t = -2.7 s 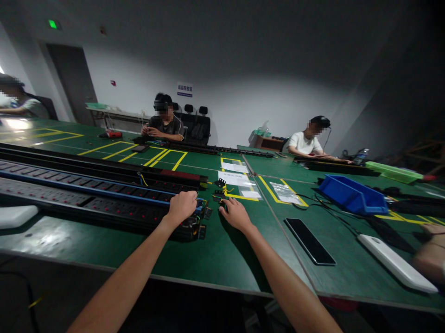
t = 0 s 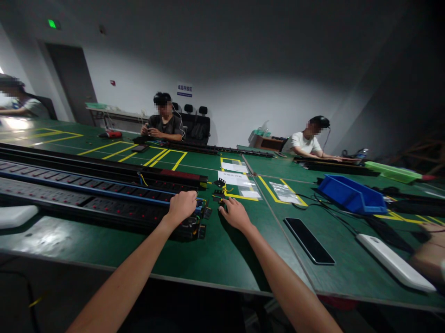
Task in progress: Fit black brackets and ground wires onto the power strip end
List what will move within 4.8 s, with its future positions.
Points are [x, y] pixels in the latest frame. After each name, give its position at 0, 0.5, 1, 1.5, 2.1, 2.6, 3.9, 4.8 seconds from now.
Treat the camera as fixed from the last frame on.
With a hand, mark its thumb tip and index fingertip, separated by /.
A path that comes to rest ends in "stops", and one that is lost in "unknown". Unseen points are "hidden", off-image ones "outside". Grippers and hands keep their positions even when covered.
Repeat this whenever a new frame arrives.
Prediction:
left hand: [192, 199]/[193, 203] [192, 199]/[193, 203] [191, 200]/[193, 203] [192, 199]/[193, 203] [192, 199]/[194, 202] [192, 200]/[194, 202] [211, 207]/[212, 208] [214, 204]/[215, 205]
right hand: [220, 207]/[222, 200] [222, 205]/[223, 208] [229, 197]/[229, 200] [227, 198]/[230, 200] [228, 199]/[232, 201] [224, 200]/[228, 202] [219, 203]/[220, 203] [216, 205]/[214, 202]

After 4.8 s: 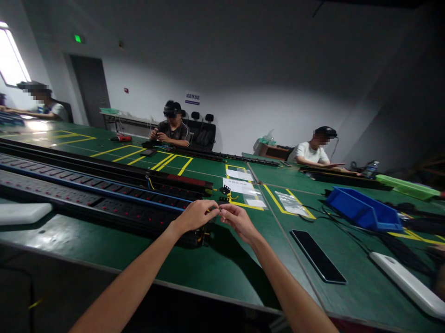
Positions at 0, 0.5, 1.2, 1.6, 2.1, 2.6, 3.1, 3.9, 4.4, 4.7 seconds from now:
short ground wire with metal terminal: [218, 209] [231, 207] [244, 211] [219, 210] [247, 200] hidden hidden hidden hidden hidden
left hand: [219, 211]/[220, 212] [202, 190]/[203, 194] [197, 192]/[199, 191] [218, 212]/[217, 212] [208, 200]/[210, 198] [204, 201]/[206, 198] stops
right hand: [222, 212]/[220, 209] [232, 204]/[235, 204] [244, 204]/[248, 209] [221, 207]/[219, 212] [246, 200]/[246, 201] [279, 207]/[280, 203] [240, 209]/[243, 205] [249, 203]/[252, 202] [244, 208]/[248, 204] [245, 209]/[248, 205]

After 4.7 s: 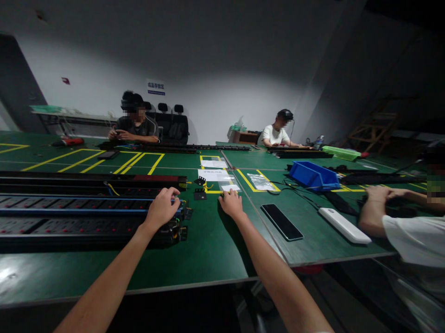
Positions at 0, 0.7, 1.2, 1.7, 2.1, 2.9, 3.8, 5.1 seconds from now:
short ground wire with metal terminal: hidden hidden [206, 198] [206, 201] [199, 203] [193, 206] [192, 208] [193, 204]
left hand: [177, 198]/[179, 196] [177, 199]/[179, 196] [177, 201]/[180, 198] [177, 202]/[180, 199] [184, 202]/[185, 201] [191, 207]/[192, 207] [190, 205]/[192, 202] [190, 205]/[190, 201]
right hand: [220, 197]/[223, 193] [221, 196]/[221, 198] [208, 194]/[210, 198] [206, 201]/[209, 198] [201, 202]/[204, 200] [193, 209]/[199, 209] [193, 209]/[196, 207] [194, 205]/[195, 207]

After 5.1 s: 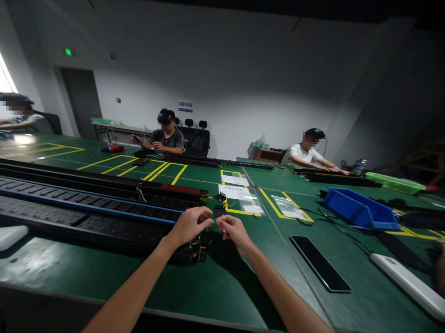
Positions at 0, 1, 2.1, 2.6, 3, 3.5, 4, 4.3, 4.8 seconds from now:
short ground wire with metal terminal: [215, 220] [214, 220] [224, 215] [219, 206] [204, 193] [208, 199] [213, 197] stops
left hand: [213, 221]/[213, 216] [211, 222]/[213, 214] [201, 201]/[201, 197] [202, 200]/[202, 197] [197, 200]/[195, 197] [197, 200]/[196, 197] [198, 201]/[196, 201] [196, 201]/[194, 202] [196, 199]/[197, 196]
right hand: [216, 221]/[217, 224] [215, 220]/[215, 223] [225, 215]/[225, 220] [221, 204]/[222, 208] [207, 189]/[205, 196] [211, 198]/[209, 206] [217, 197]/[214, 205] stops

